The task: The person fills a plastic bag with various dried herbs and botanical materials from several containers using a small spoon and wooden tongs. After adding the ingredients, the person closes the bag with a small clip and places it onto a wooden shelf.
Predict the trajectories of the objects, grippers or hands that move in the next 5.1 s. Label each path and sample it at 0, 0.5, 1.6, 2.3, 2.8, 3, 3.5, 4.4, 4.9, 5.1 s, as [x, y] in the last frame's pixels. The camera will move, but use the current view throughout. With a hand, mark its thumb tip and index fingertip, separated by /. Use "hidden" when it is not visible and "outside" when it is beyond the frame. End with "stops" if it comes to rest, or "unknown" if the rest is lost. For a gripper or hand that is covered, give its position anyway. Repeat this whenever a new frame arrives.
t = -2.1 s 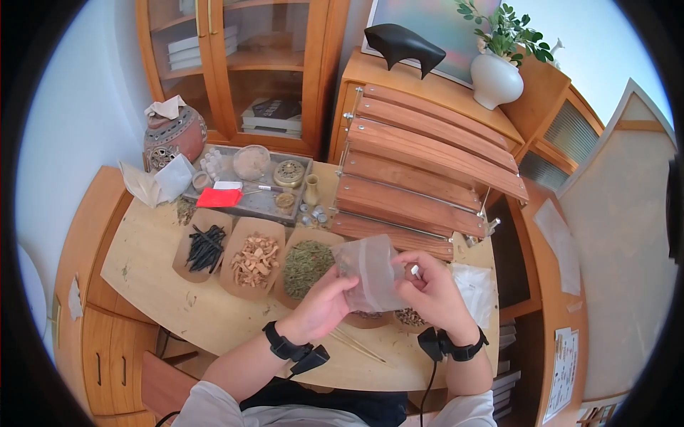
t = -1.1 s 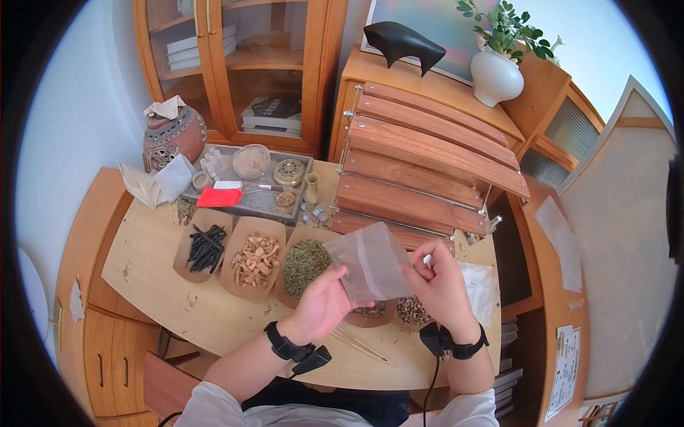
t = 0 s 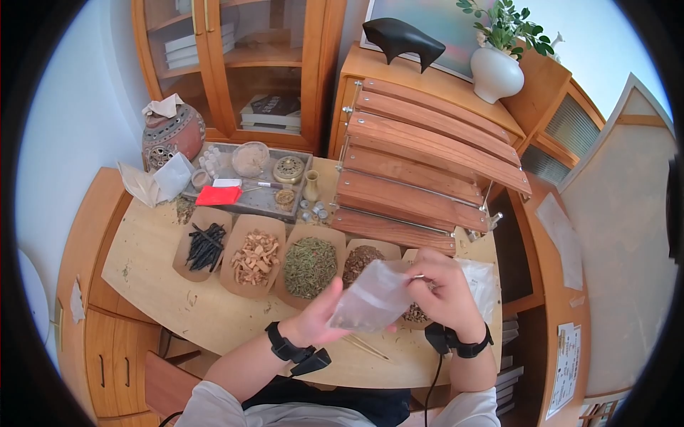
translucent plastic bag: [371, 298] [370, 296] [370, 286] [374, 282] stops
small metal spoon: [418, 278] [415, 283] [465, 303] [464, 290] [454, 292] [443, 293] [448, 290] [461, 271] [441, 288] [440, 287]
left hand: [336, 275]/[395, 277] [368, 306]/[391, 282] [355, 279]/[371, 270] [354, 277]/[372, 269] [354, 278]/[370, 263] stops
right hand: [412, 282]/[406, 277] [408, 286]/[402, 282] [472, 282]/[460, 284] [482, 287]/[473, 287] [469, 292]/[459, 297] [461, 292]/[452, 301] [465, 291]/[457, 295] [490, 275]/[477, 278] [458, 289]/[449, 296] [458, 288]/[450, 294]

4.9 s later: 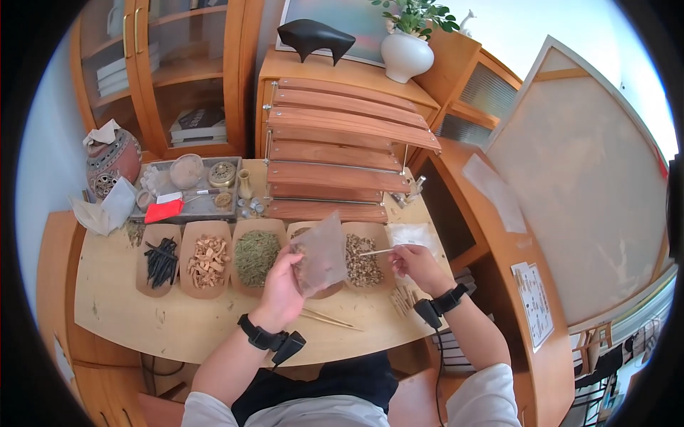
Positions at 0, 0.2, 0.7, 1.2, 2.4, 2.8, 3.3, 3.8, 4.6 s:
small metal spoon: [382, 251] [380, 250] [382, 233] [399, 240] [370, 238] [397, 247] [380, 255] [383, 237] [384, 260]
right hand: [397, 248]/[391, 257] [397, 248]/[392, 255] [409, 229]/[399, 238] [415, 238]/[408, 242] [400, 233]/[391, 244] [415, 244]/[408, 249] [397, 252]/[391, 259] [410, 234]/[401, 243] [401, 255]/[395, 264]

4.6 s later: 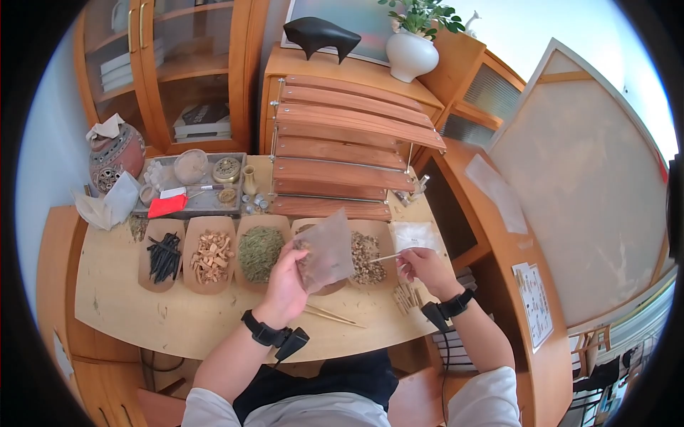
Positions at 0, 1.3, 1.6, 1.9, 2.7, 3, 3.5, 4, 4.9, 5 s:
small metal spoon: [388, 257] [381, 254] [386, 250] [371, 261] [378, 246] [397, 234] [385, 248] [392, 232] [391, 252] [385, 254]
right hand: [404, 253]/[398, 262] [401, 251]/[395, 256] [401, 249]/[396, 252] [393, 257]/[390, 261] [393, 244]/[388, 251] [415, 232]/[408, 235] [401, 245]/[395, 254] [415, 231]/[407, 238] [407, 248]/[400, 257] [401, 249]/[396, 259]

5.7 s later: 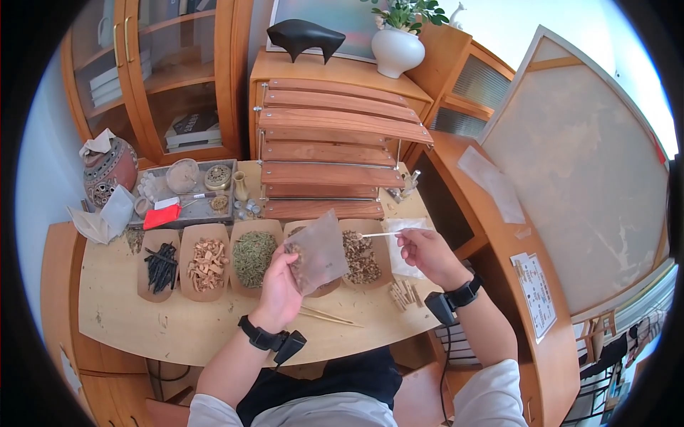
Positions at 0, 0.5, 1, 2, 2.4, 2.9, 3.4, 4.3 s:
small metal spoon: [385, 234] [385, 224] [378, 249] [367, 236] [390, 246] [378, 253] [378, 234] [378, 249]
right hand: [406, 231]/[399, 239] [412, 221]/[401, 228] [392, 245]/[385, 255] [399, 229]/[387, 239] [409, 241]/[402, 247] [395, 249]/[389, 257] [404, 231]/[396, 240] [396, 245]/[391, 251]

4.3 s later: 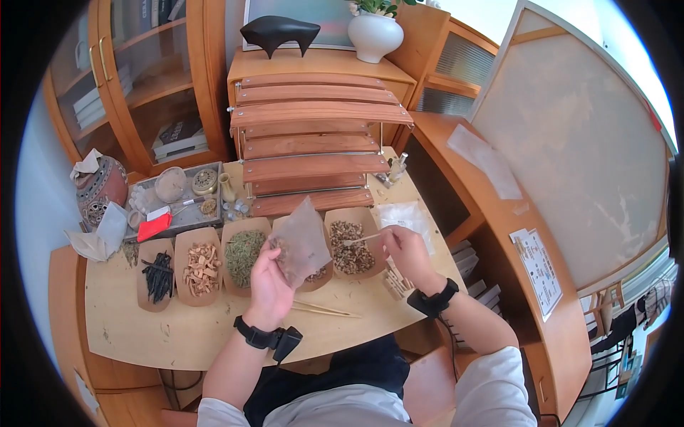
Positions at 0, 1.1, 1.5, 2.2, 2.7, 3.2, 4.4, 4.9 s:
small metal spoon: [368, 237] [369, 241] [371, 236] [367, 215] [372, 241] [373, 230] [367, 241] [376, 223]
right hand: [385, 232]/[381, 238] [385, 235]/[380, 245] [390, 230]/[384, 240] [397, 208]/[385, 217] [387, 236]/[382, 246] [394, 226]/[389, 235] [383, 236]/[379, 246] [397, 219]/[390, 228]

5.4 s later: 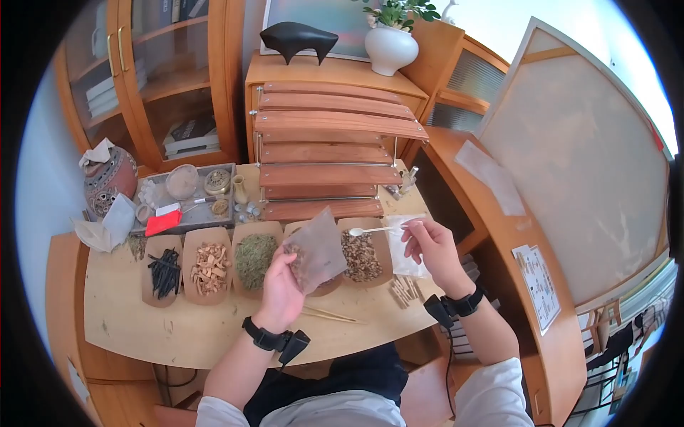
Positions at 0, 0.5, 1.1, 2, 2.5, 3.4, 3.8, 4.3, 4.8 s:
small metal spoon: [383, 228] [378, 247] [377, 260] [382, 252] [381, 250] [386, 226] [380, 245] [379, 246] [373, 230]
right hand: [412, 223]/[400, 233] [395, 242]/[392, 247] [399, 253]/[393, 256] [399, 248]/[393, 257] [398, 247]/[393, 254] [413, 224]/[402, 229] [397, 240]/[390, 247] [396, 243]/[392, 251] [399, 227]/[391, 238]

